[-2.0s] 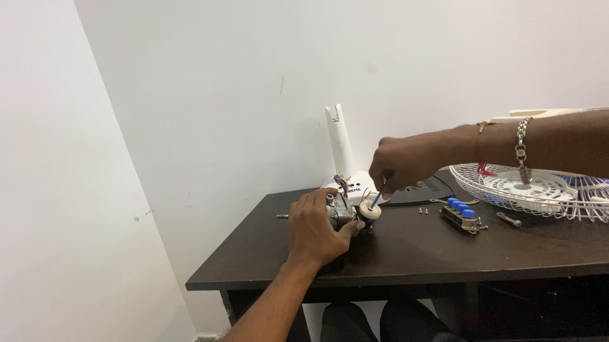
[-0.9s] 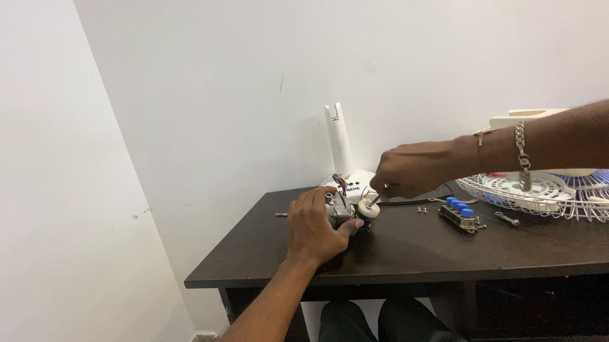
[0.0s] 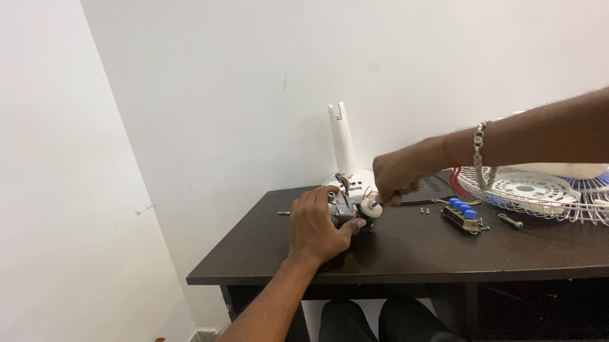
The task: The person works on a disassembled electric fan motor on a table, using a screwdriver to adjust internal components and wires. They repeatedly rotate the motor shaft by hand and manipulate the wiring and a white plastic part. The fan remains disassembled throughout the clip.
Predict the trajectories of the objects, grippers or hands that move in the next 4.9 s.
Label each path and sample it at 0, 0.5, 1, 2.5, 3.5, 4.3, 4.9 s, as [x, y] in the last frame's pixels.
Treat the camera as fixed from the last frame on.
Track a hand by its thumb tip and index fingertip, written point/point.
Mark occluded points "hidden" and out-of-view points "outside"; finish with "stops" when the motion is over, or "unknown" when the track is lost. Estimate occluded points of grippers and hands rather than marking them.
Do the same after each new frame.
right hand: [385, 204]/[393, 202] [392, 195]/[384, 194] [375, 205]/[373, 206] [385, 199]/[386, 195] [378, 196]/[391, 198] [376, 200]/[386, 199] [375, 201]/[395, 200]

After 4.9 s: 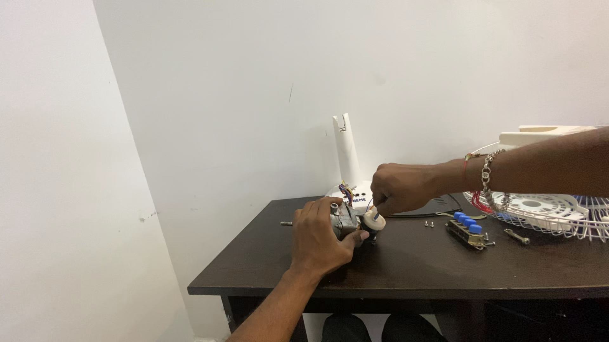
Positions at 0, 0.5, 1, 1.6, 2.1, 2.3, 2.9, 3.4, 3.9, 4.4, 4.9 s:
thin blue screwdriver: [378, 213] [399, 201] [431, 246] stops
right hand: [379, 210]/[399, 210] [410, 200]/[409, 202] [423, 240]/[424, 235] [380, 233]/[374, 205] [370, 227]/[383, 211] [374, 223]/[389, 221] [380, 211]/[381, 215] [371, 210]/[382, 214] [374, 207]/[382, 210] [383, 224]/[377, 208] [375, 226]/[379, 216]

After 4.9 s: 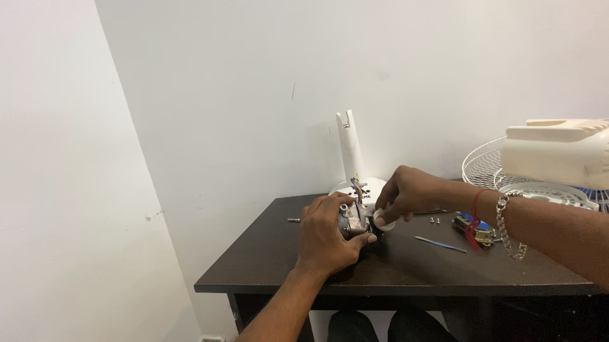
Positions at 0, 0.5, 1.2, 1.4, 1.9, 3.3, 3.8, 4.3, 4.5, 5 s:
fan motor with white gear and wires: [356, 221] [355, 221] [353, 220] [351, 220] [353, 220] [343, 219] stops
thin blue screwdriver: [441, 244] [441, 244] [441, 244] [441, 244] [441, 244] [441, 244] [439, 241] [433, 239] [405, 215] [381, 185]
left hand: [378, 241]/[349, 202] [377, 242]/[351, 203] [372, 237]/[348, 201] [371, 234]/[346, 201] [373, 237]/[348, 201] [357, 243]/[330, 189] [377, 217]/[331, 197] [373, 214]/[332, 201] [386, 216]/[331, 204] [376, 211]/[332, 205]
right hand: [380, 223]/[383, 213] [380, 224]/[377, 212] [385, 234]/[378, 206] [377, 229]/[383, 207] [384, 229]/[389, 222] [377, 213]/[381, 190] [437, 239]/[445, 236] [418, 235]/[438, 242] [394, 212]/[411, 224] [377, 186]/[380, 183]

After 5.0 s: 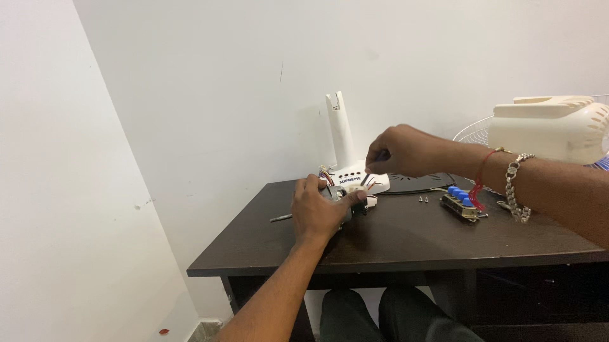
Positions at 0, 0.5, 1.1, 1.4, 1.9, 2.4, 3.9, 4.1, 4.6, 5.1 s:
thin blue screwdriver: [372, 169] [360, 173] [357, 174] [357, 175] [353, 172] [377, 163] [439, 225] stops
left hand: [368, 195]/[325, 192] [372, 197]/[324, 193] [372, 199]/[326, 194] [373, 199]/[326, 194] [372, 199]/[325, 192] [371, 197]/[325, 191] [363, 197]/[324, 189] [363, 216]/[321, 175] [349, 227]/[324, 200] [344, 231]/[321, 172]
right hand: [369, 170]/[372, 168] [356, 169]/[369, 167] [354, 166]/[362, 168] [350, 169]/[361, 168] [348, 174]/[349, 155] [373, 156]/[373, 153] [368, 200]/[370, 193] [371, 214]/[371, 190] [376, 201]/[369, 200] [368, 204]/[359, 194]

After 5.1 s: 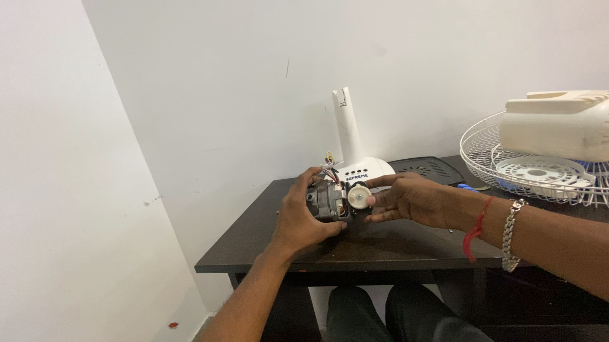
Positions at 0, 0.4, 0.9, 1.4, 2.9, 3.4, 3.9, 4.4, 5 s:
fan motor with white gear and wires: [335, 200] [336, 205] [340, 205] [341, 204] [325, 195] stops
left hand: [347, 227]/[322, 168] [356, 233]/[322, 191] [355, 233]/[321, 178] [356, 226]/[329, 174] [336, 203]/[299, 171] [337, 215]/[306, 178] stops
right hand: [370, 200]/[362, 190] [374, 210]/[364, 187] [376, 218]/[363, 186] [376, 220]/[358, 186] [455, 191]/[457, 180] [532, 201]/[521, 183] [519, 211]/[516, 196] [502, 208]/[505, 186] [467, 199]/[474, 184]

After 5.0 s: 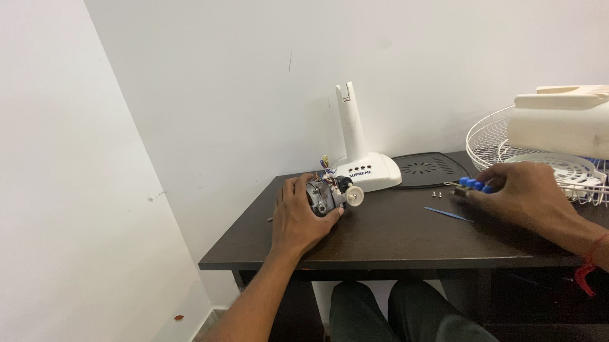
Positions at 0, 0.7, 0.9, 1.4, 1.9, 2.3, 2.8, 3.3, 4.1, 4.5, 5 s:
fan motor with white gear and wires: [328, 194] [329, 194] [329, 194] [328, 195] [324, 195] [325, 197] [324, 198] [325, 200] [317, 187] [315, 172] [325, 159]
left hand: [341, 216]/[308, 180] [342, 214]/[309, 181] [343, 214]/[309, 180] [344, 224]/[309, 182] [328, 220]/[304, 175] [285, 201]/[258, 190] [286, 203]/[272, 197] [288, 203]/[269, 196] [290, 206]/[293, 186] [293, 198]/[296, 184] [301, 183]/[282, 176]
right hand: [476, 199]/[483, 184] [466, 197]/[480, 185] [465, 203]/[481, 189] [443, 181]/[447, 174] [369, 198]/[370, 174] [347, 210]/[349, 181] [355, 213]/[346, 180] [357, 214]/[348, 181] [349, 203]/[340, 170] [348, 182]/[340, 148] [345, 125]/[341, 128]

